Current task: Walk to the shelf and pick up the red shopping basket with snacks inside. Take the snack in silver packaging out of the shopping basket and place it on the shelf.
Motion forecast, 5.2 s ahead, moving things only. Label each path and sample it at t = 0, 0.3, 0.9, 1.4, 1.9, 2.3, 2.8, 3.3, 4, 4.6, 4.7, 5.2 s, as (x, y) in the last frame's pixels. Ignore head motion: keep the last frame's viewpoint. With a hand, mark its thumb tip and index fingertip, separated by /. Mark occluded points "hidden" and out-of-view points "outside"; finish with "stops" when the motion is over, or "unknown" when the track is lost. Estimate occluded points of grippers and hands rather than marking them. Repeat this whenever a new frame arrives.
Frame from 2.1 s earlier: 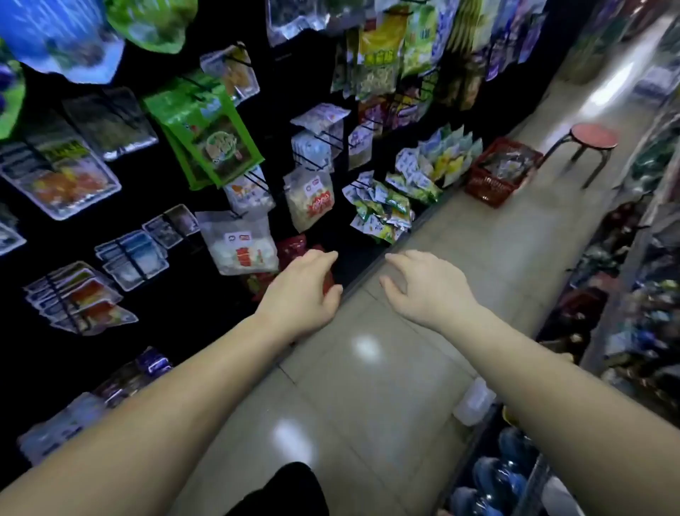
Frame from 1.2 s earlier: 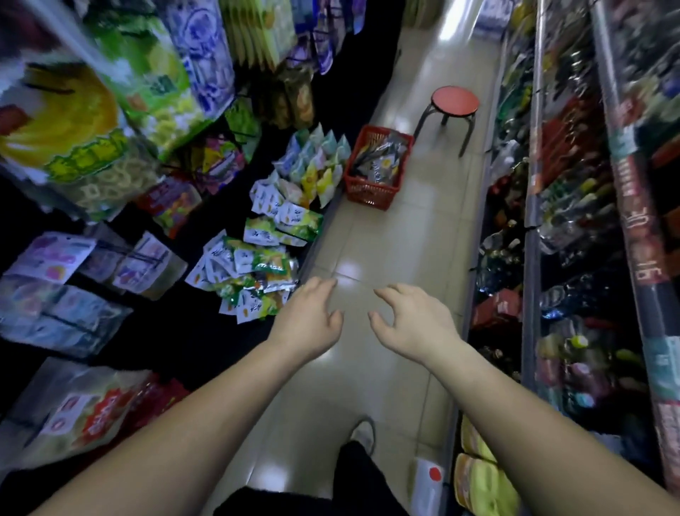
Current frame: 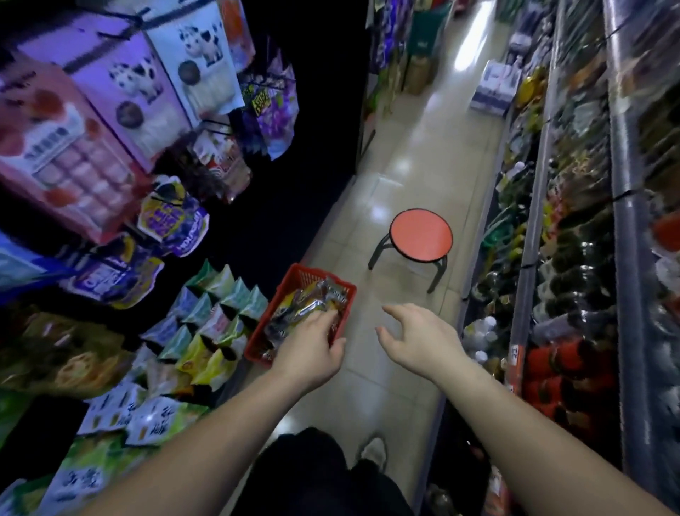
bunch of silver snack packets: hidden hidden hidden hidden hidden hidden (309, 280) (309, 280) (301, 302) (298, 277) (295, 263) (276, 228)
left hand: (345, 336)/(337, 310) (362, 241)/(347, 226) (338, 179)/(324, 177) (320, 213)/(304, 221) (316, 218)/(306, 231) (312, 257)/(308, 264) (315, 287)/(310, 294) (298, 304)/(290, 332) (293, 306)/(292, 327) (290, 292)/(285, 294) (284, 275)/(280, 276) (267, 231)/(266, 233)
right hand: (379, 324)/(383, 303) (383, 227)/(381, 217) (341, 146)/(338, 154) (315, 188)/(307, 193) (303, 210)/(295, 219) (307, 254)/(300, 260) (305, 275)/(295, 280) (307, 298)/(283, 304) (299, 303)/(286, 310) (281, 274)/(276, 277) (278, 255)/(275, 258) (270, 213)/(267, 215)

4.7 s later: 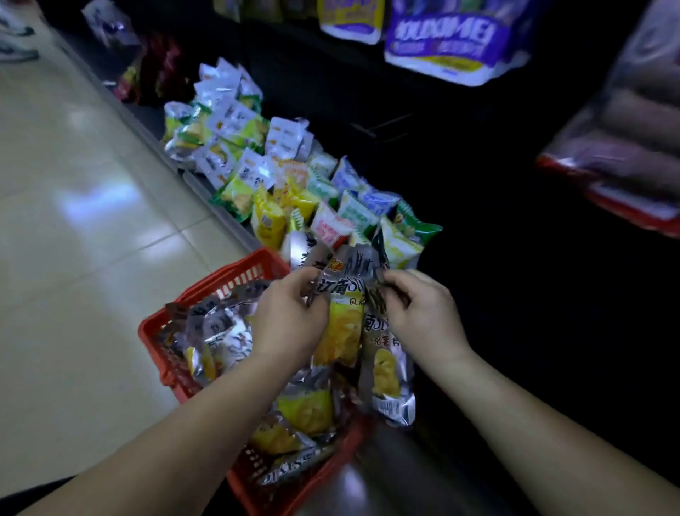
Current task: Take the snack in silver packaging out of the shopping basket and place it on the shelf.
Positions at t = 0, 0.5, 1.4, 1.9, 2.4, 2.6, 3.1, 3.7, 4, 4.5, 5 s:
bunch of silver snack packets: (353, 325) (493, 349) (442, 297) stops
silver and yellow snack packet: hidden (285, 336) (285, 336) (280, 338) (292, 345) (288, 344) (347, 276) (548, 337) (553, 362) (542, 358) (542, 358)
silver and yellow snack packet: hidden hidden hidden (259, 422) (265, 415) (263, 413) (303, 341) (511, 398) (495, 400) (481, 386) (481, 386)
left hand: (327, 289)/(326, 276) (485, 318)/(477, 311) (268, 360)/(252, 332) (256, 347)/(236, 332) (247, 400)/(248, 381) (245, 390)/(249, 372) (272, 321)/(265, 314) (502, 349)/(514, 334) (477, 365)/(485, 326) (344, 394)/(347, 375) (263, 381)/(227, 328)
right hand: (389, 292)/(380, 279) (543, 337)/(534, 329) (312, 377)/(313, 362) (282, 376)/(292, 354) (284, 354)/(307, 336) (283, 367)/(293, 331) (339, 311)/(346, 275) (562, 389)/(567, 344) (556, 388)/(564, 362) (382, 371)/(381, 355) (293, 373)/(309, 338)

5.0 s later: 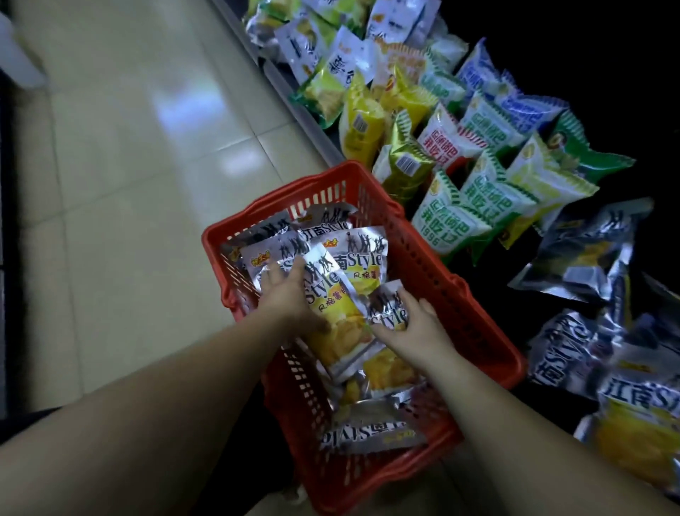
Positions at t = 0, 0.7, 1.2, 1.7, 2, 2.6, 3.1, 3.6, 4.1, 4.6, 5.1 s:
bunch of silver snack packets: (340, 298) (344, 322) (324, 294) (347, 290) (362, 300) (418, 278) (595, 386) outside outside outside outside
bunch of silver snack packets: hidden hidden hidden hidden hidden hidden hidden hidden hidden (360, 383) (346, 349)
left hand: (333, 326)/(299, 254) (312, 283)/(304, 241) (299, 283)/(280, 232) (333, 277)/(318, 273) (333, 324)/(325, 309) (370, 239)/(368, 244) outside outside outside (541, 500)/(541, 443) (329, 352)/(333, 314)
right hand: (371, 326)/(395, 287) (364, 263)/(362, 264) (338, 264)/(338, 258) (366, 256)/(367, 249) (393, 258)/(397, 254) (576, 248)/(578, 251) outside outside outside outside/(635, 510) (396, 362)/(390, 357)

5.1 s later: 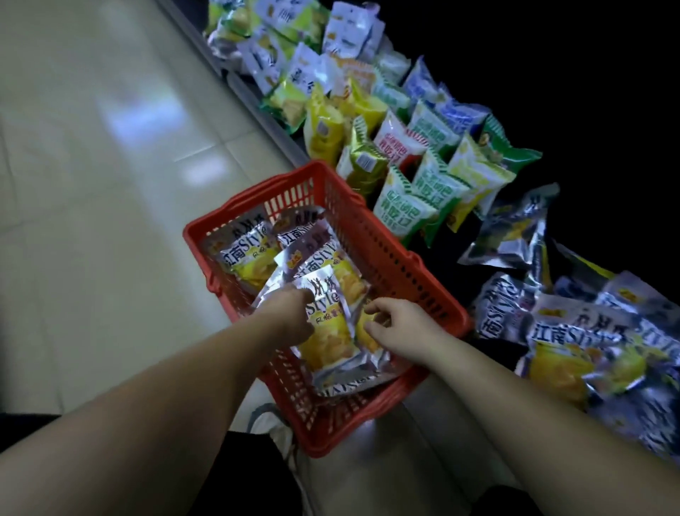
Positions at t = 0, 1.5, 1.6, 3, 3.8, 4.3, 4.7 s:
bunch of silver snack packets: (324, 319) (357, 380) (355, 376) (330, 324) (344, 292) (606, 395) outside
left hand: (309, 327)/(311, 295) (326, 343)/(343, 341) (343, 341)/(351, 340) (295, 294)/(284, 276) (304, 247)/(321, 198) (529, 272)/(612, 230) outside
right hand: (367, 325)/(361, 321) (363, 341)/(375, 342) (354, 338)/(368, 342) (330, 285)/(340, 281) (362, 249)/(368, 243) (610, 278)/(671, 204) outside

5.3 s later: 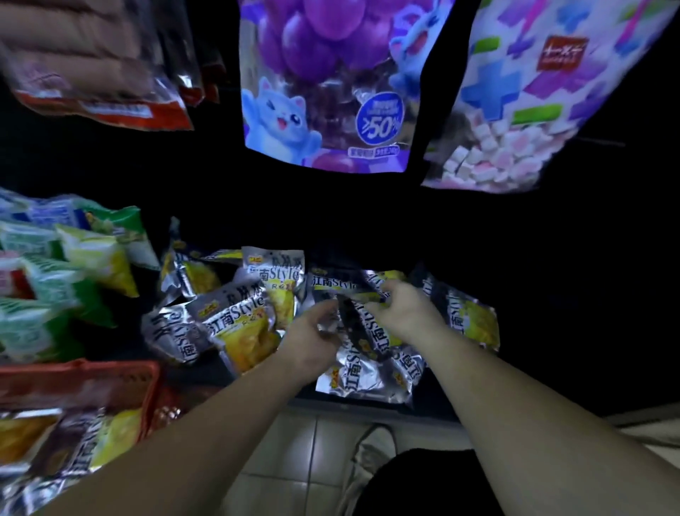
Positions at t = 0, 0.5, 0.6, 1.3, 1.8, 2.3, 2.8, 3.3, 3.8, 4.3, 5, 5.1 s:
bunch of silver snack packets: (367, 317) (435, 301) stops
silver and yellow snack packet: hidden outside outside outside outside outside outside outside outside outside (207, 297) (255, 279)
silver and yellow snack packets: hidden (99, 450) (99, 450) (99, 450) (99, 450) (100, 467) (65, 462) (36, 471) (21, 462) outside (293, 304) (327, 300)
left hand: (338, 335)/(339, 304) (148, 450)/(140, 420) (138, 488)/(132, 437) outside outside (18, 506)/outside outside outside outside outside (154, 264)/(160, 237) (207, 241)/(211, 216)
right hand: (365, 303)/(378, 286) (172, 390)/(175, 385) (132, 426)/(136, 417) (32, 475)/(48, 455) outside (20, 492)/(5, 429) (11, 448)/(17, 447) outside outside outside (285, 254)/(277, 254) (338, 261)/(327, 255)

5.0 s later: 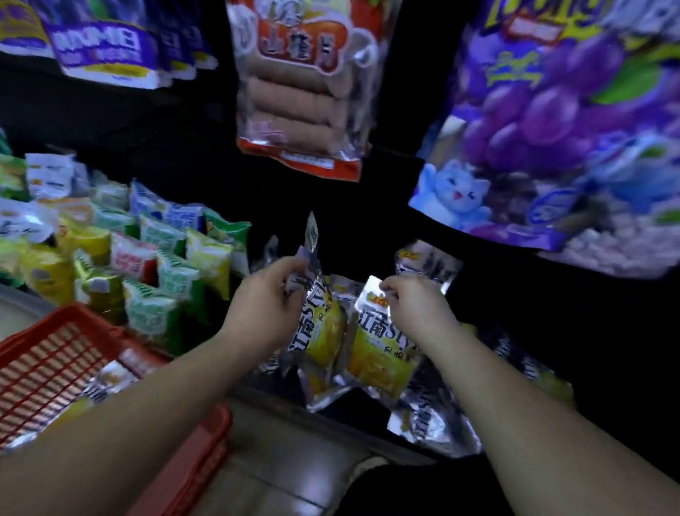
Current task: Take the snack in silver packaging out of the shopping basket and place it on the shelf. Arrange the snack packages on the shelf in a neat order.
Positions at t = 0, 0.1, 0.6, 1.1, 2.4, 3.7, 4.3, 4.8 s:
silver and yellow snack packet: (317, 319) (361, 311) (354, 306) (341, 295) stops
silver and yellow snack packets: (385, 340) (414, 343) (408, 350) (412, 337) stops
silver and yellow snack packet: (85, 402) (85, 402) (85, 402) (85, 402) (132, 440) (261, 318) (255, 307) (270, 320)
left hand: (299, 286)/(305, 264) (343, 275)/(348, 253) (376, 370)/(369, 342) (206, 398)/(204, 381) (123, 436)/(90, 430) (245, 338)/(241, 330) (240, 300)/(226, 294) (260, 307)/(245, 306)
right hand: (395, 295)/(384, 293) (440, 310)/(428, 302) (434, 338)/(436, 317) (237, 357)/(245, 356) (130, 421)/(129, 409) (276, 325)/(284, 311) (276, 313)/(277, 290) (328, 332)/(312, 299)

